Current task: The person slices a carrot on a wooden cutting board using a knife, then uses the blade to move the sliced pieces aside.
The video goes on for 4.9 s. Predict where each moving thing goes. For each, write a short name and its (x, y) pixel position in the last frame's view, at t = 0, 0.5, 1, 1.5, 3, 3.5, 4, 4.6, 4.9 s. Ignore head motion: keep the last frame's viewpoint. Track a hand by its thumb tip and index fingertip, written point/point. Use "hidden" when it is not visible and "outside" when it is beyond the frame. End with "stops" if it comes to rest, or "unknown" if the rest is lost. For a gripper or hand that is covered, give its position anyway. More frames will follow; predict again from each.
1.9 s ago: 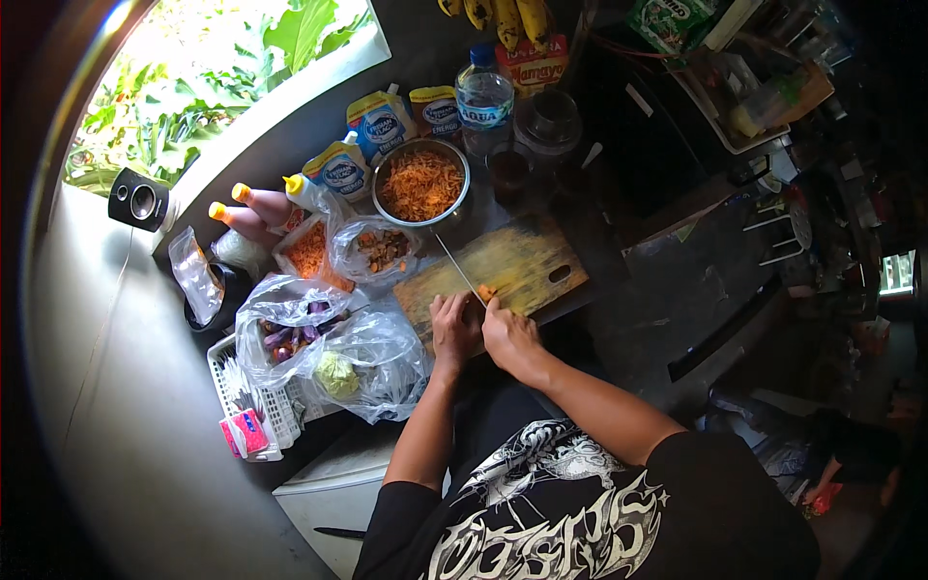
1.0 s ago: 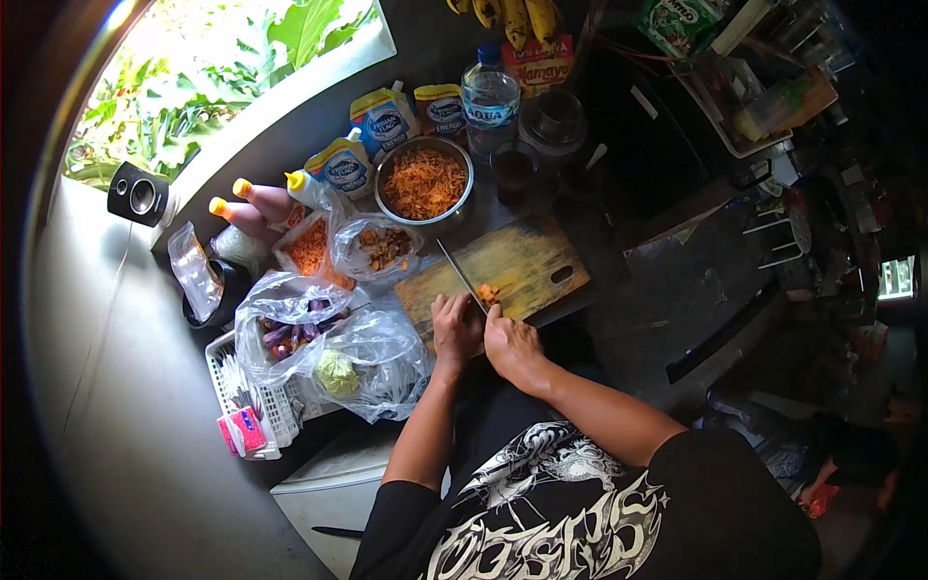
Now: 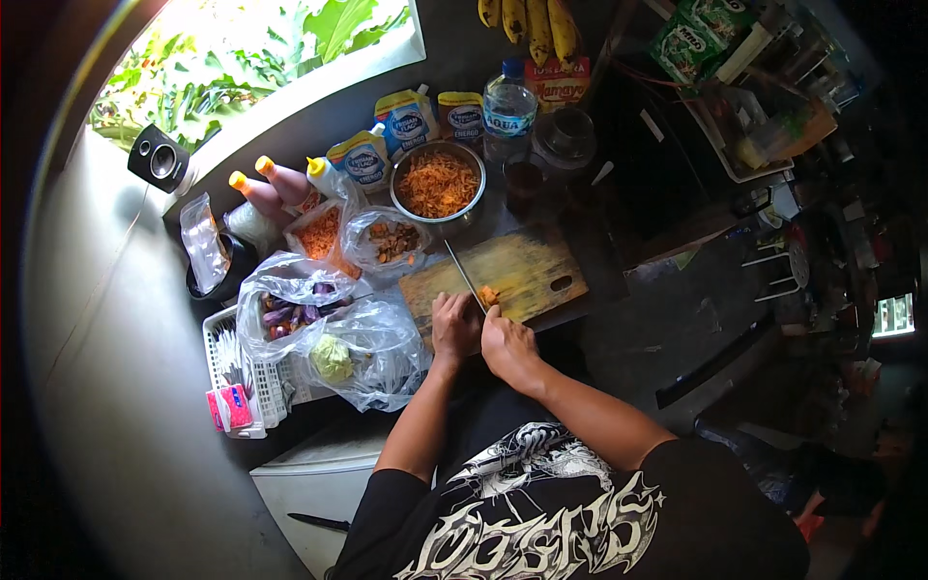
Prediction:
kitchen knife with pale blue handle: (471, 287) (472, 289) (468, 280) (472, 286) (486, 276) (481, 281) (512, 264) (519, 262) (522, 262)
carrot piece: hidden hidden hidden hidden hidden hidden (450, 296) (446, 262) (435, 259)
left hand: (475, 307)/(475, 298) (477, 308)/(475, 298) (476, 304)/(475, 297) (476, 304)/(474, 298) (484, 300)/(479, 295) (481, 300)/(480, 294) (507, 293)/(503, 288) (496, 285)/(488, 270) (508, 293)/(500, 280)
right hand: (496, 329)/(499, 322) (495, 327)/(499, 323) (494, 316)/(500, 312) (494, 328)/(500, 321) (503, 313)/(512, 311) (501, 317)/(510, 315) (529, 304)/(535, 301) (549, 295)/(550, 289) (552, 297)/(553, 292)

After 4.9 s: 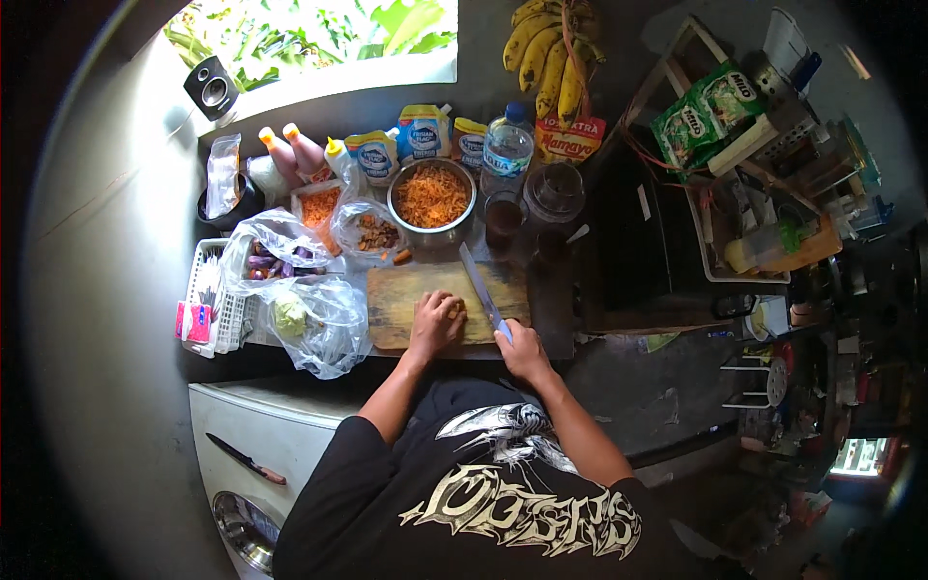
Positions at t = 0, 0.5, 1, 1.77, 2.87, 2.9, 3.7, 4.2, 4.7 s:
kitchen knife with pale blue handle: (483, 291) (467, 291) (435, 289) (476, 290) (477, 295) (476, 294) (481, 288) (478, 292) (477, 282)
right hand: (498, 332)/(503, 329) (477, 332)/(485, 328) (465, 340)/(475, 327) (480, 330)/(488, 330) (480, 335)/(492, 333) (480, 336)/(492, 335) (483, 330)/(495, 327) (481, 334)/(493, 333) (484, 325)/(491, 322)

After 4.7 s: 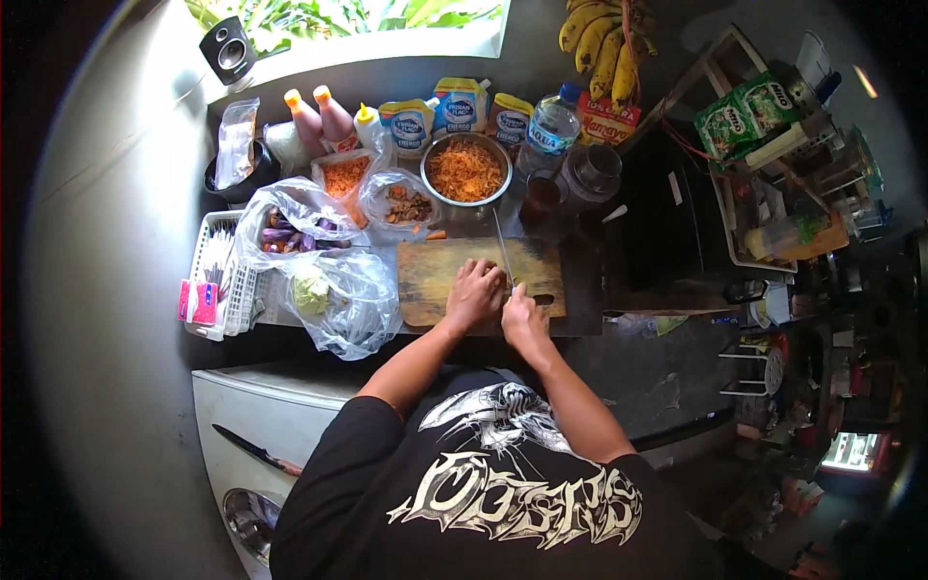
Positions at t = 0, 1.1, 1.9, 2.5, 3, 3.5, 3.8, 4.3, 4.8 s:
kitchen knife with pale blue handle: (506, 260) (506, 261) (496, 278) (496, 275) (497, 268) (495, 268) (495, 268) (495, 265) (491, 271)
left hand: (502, 287)/(501, 278) (498, 291)/(498, 282) (493, 293)/(488, 287) stops
right hand: (513, 303)/(520, 300) (508, 298)/(518, 294) (502, 321)/(511, 320) (503, 316)/(510, 314) (503, 310)/(511, 309) (500, 311)/(510, 309) (498, 312)/(509, 311) (500, 305)/(511, 302) (498, 312)/(506, 309)

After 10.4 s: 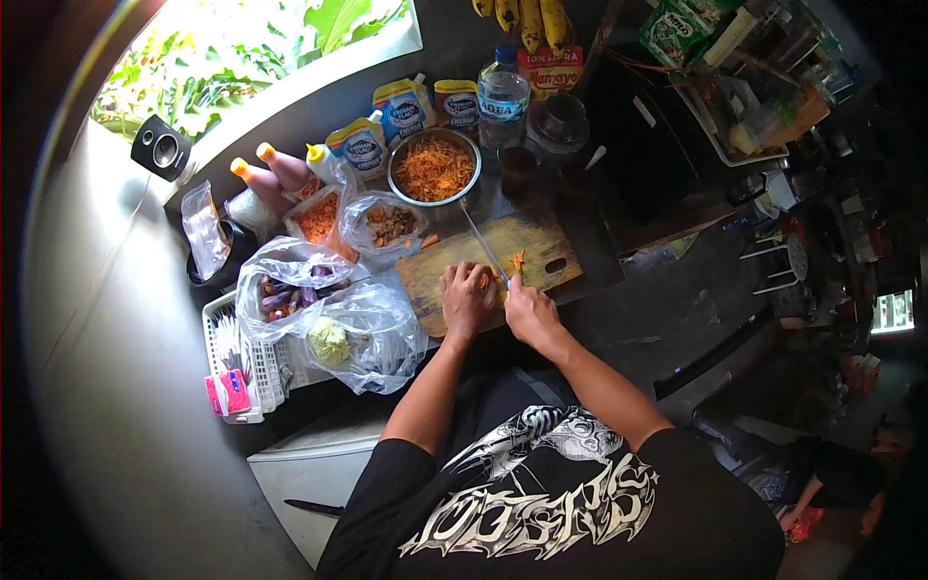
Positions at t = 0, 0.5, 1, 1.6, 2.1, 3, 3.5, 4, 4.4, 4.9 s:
kitchen knife with pale blue handle: (489, 252) (488, 256) (485, 259) (482, 252) (501, 255) (503, 257) (510, 261) (504, 255) stops
bunch of carrot slices: (486, 280) (492, 279) (488, 278) (484, 276) (475, 284) (502, 278) stops
left hand: (494, 284)/(488, 273) (494, 282)/(489, 273) (490, 282)/(486, 274) (488, 280)/(484, 272) (477, 285)/(475, 280) (506, 280)/(502, 274) stops
right hand: (511, 295)/(520, 290) (512, 297)/(516, 293) (506, 296)/(514, 291) (504, 295)/(513, 291) (526, 291)/(534, 284) (531, 293)/(538, 289) (539, 298)/(547, 293) (536, 291)/(543, 285) stops

